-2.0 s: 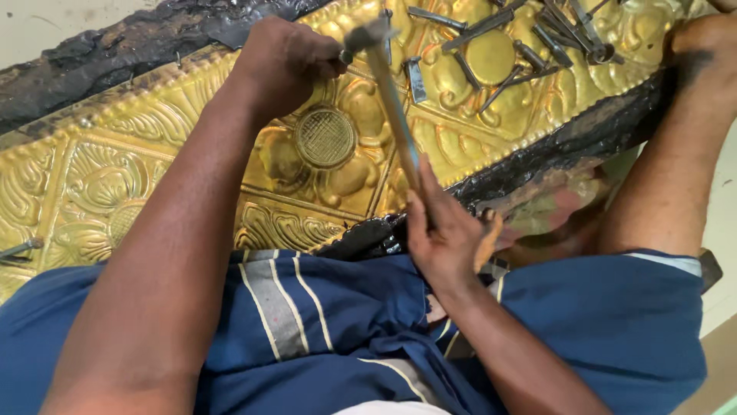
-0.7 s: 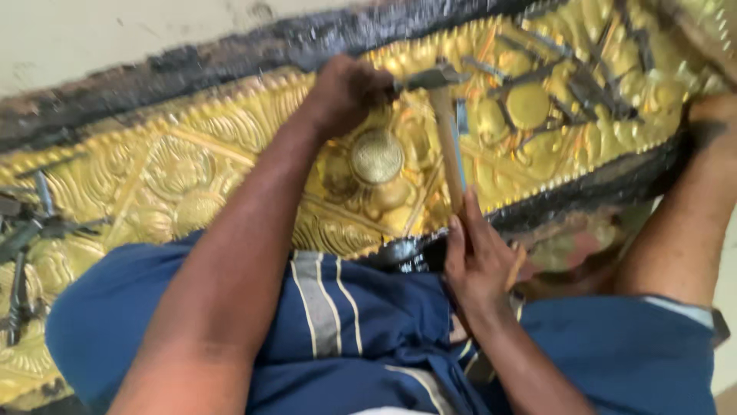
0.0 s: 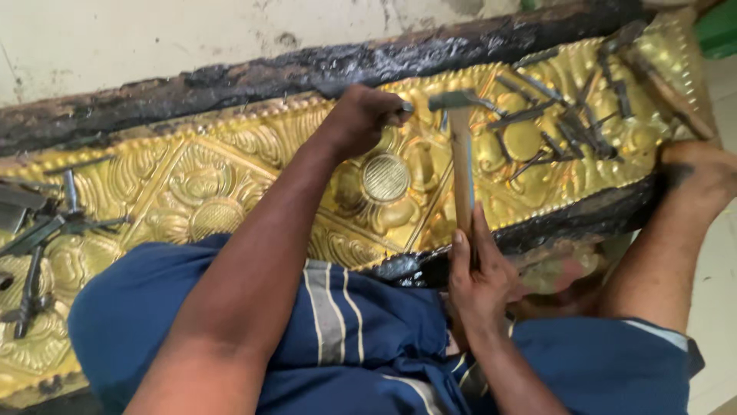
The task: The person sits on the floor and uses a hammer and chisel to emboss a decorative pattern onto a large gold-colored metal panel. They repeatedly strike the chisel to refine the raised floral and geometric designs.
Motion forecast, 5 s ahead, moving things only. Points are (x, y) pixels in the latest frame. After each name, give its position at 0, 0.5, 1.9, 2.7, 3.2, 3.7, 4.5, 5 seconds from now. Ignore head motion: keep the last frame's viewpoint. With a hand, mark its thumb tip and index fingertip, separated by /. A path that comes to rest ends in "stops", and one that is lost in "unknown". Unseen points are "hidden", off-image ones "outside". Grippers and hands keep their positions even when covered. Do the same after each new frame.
wooden-handled hammer: (463, 179) (473, 202) (497, 133) (447, 106) (446, 139) (500, 109) (459, 183) (420, 198)
long dark steel punch: (404, 108) hidden (273, 124) stops
short steel punch: (444, 119) (444, 119) (362, 99) (363, 89) (372, 101) (379, 97) (300, 24) (298, 107)
left hand: (393, 105)/(400, 118) (303, 99)/(294, 96) (370, 100)/(381, 85) (370, 99)/(361, 52) (382, 101)/(374, 52) (381, 105)/(375, 54) (323, 30)/(306, 33) (280, 87)/(283, 100)
right hand: (460, 235)/(481, 203) (467, 252)/(479, 223) (499, 208)/(523, 162) (483, 177)/(482, 127) (476, 189)/(483, 148) (509, 204)/(533, 172) (465, 243)/(475, 213) (433, 252)/(434, 226)

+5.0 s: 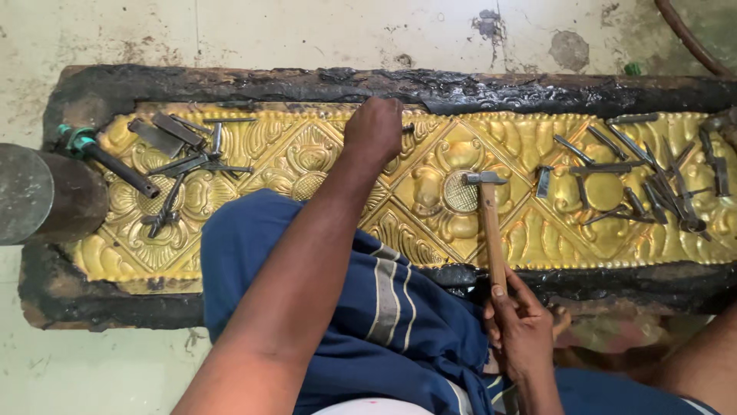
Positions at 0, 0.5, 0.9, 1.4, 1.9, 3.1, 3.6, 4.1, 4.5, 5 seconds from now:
wooden-handled hammer: (493, 236) (492, 236) (490, 240) (494, 247) (494, 256) (663, 226) (534, 190) (592, 221) (524, 198) (524, 195)
short steel punch: (407, 129) (400, 160) stops
flat dark steel chisel: (168, 205) (206, 180) (244, 155) (305, 113) (447, 110) (481, 127) (480, 131) (490, 135) (481, 139) (479, 130)
left hand: (395, 110)/(393, 121) (203, 129)/(198, 117) (165, 162)/(158, 159) (309, 111)/(300, 93) (459, 137)/(454, 111) (468, 139)/(467, 132) (467, 143)/(468, 134) (476, 133)/(464, 141) (455, 139)/(462, 138) (465, 143)/(459, 134)
right hand: (495, 290)/(500, 266) (493, 290)/(497, 266) (491, 292)/(496, 267) (496, 293)/(499, 269) (490, 291)/(485, 280) (610, 266)/(663, 245) (531, 242)/(555, 208) (565, 269)/(608, 245) (514, 259)/(543, 231) (519, 253)/(549, 224)

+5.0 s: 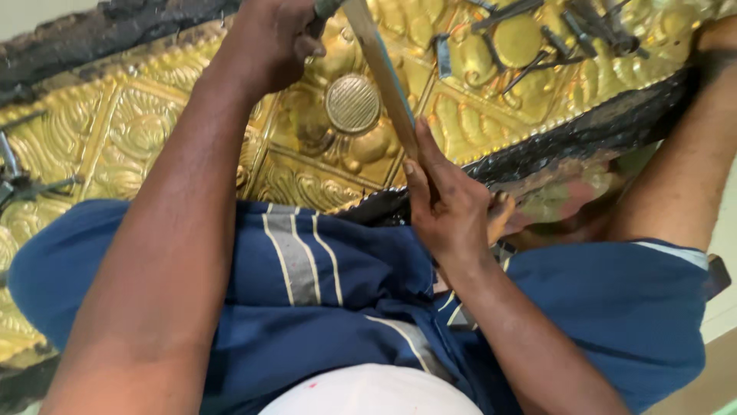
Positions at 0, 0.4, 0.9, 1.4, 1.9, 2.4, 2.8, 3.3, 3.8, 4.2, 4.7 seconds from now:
wooden-handled hammer: (388, 86) (414, 71) (430, 118) (434, 106) (371, 22) outside (521, 5) outside outside outside outside
flat dark steel chisel: (319, 17) (312, 15) outside outside (339, 5) (339, 9) outside outside (331, 0) outside outside
left hand: (321, 41)/(305, 31) (323, 45)/(299, 31) outside (356, 18)/outside (362, 24)/(338, 8) (360, 21)/(338, 5) outside (354, 11)/(333, 10) (355, 15)/outside (354, 11)/(337, 3) (357, 8)/outside
right hand: (409, 162)/(427, 114) (427, 144)/(449, 101) (434, 179)/(442, 142) (448, 176)/(460, 128) (432, 105)/(409, 32) (499, 75)/outside (512, 106)/(552, 25) (570, 30)/outside outside (486, 84)/(469, 29) (562, 14)/outside

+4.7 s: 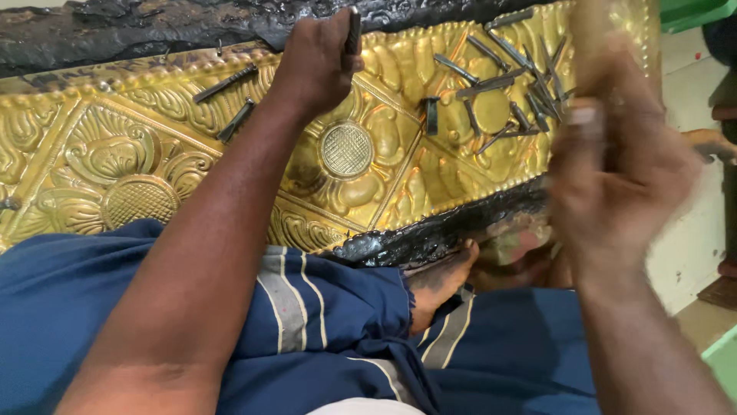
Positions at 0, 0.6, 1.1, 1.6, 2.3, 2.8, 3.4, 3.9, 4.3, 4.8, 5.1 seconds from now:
wooden-handled hammer: (593, 52) (522, 83) (478, 116) (514, 127) (415, 187) (388, 185) (386, 183) (384, 175) (383, 172) (378, 173) (390, 168)
flat dark steel chisel: (352, 35) (367, 45) (378, 59) (389, 65) outside (31, 130) stops
left hand: (361, 58)/(348, 42) (357, 67)/(353, 53) (367, 76)/(370, 67) (369, 85)/(375, 72) (149, 31)/(128, 12) outside outside outside outside outside outside
right hand: (562, 111)/(581, 68) (517, 143)/(540, 102) (488, 180)/(510, 148) (492, 194)/(516, 166) (425, 242)/(428, 215) (402, 238)/(402, 210) (400, 233)/(401, 208) (399, 228)/(399, 205) (400, 226)/(400, 205) (396, 226)/(393, 206) (406, 221)/(401, 204)

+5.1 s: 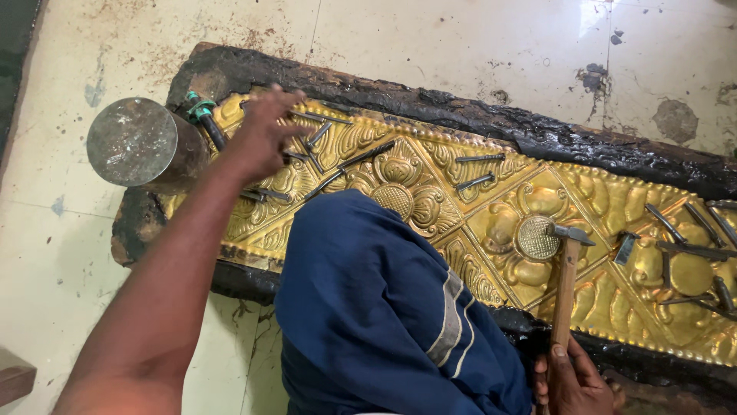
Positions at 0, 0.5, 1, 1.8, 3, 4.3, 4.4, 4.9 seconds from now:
wooden-handled hammer: (565, 293) (581, 338) (581, 353) (581, 353) (581, 353) (581, 353) (581, 353) (573, 345)
slim steel chisel: hidden hidden hidden hidden hidden (577, 257) (561, 250) (542, 197)
left hand: (282, 148)/(314, 134) (421, 148)/(433, 141) (498, 183)/(499, 174) (516, 169)/(520, 166) (497, 172)/(499, 170) (575, 251)/(612, 241) (539, 255)/(563, 254) (549, 185)/(546, 192)
right hand: (556, 349)/(555, 332) (554, 382)/(552, 362) (588, 385)/(585, 364) (686, 352)/(697, 337) outside (589, 273)/(584, 268) (570, 265)/(582, 248) (555, 371)/(589, 341)

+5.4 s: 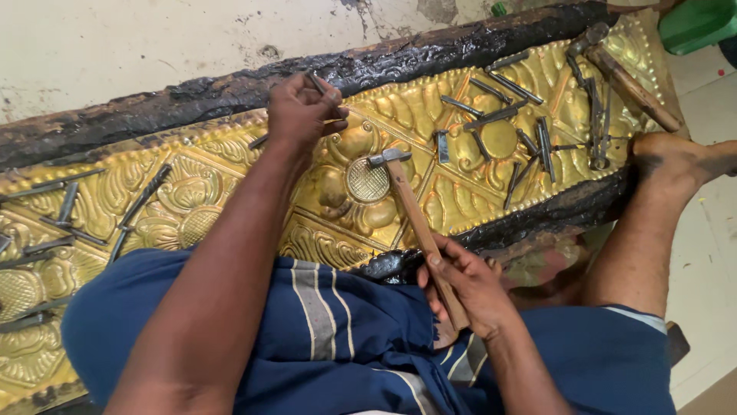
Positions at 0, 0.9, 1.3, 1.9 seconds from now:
wooden-handled hammer: (420, 231) (451, 194) (428, 152) (438, 137)
slim steel chisel: (319, 88) (358, 103) (364, 105) (367, 104)
left hand: (337, 91)/(332, 89) (372, 107)/(364, 118) stops
right hand: (433, 258)/(423, 239) (455, 249)/(462, 217) (451, 211)/(455, 164) (463, 203)/(454, 157)

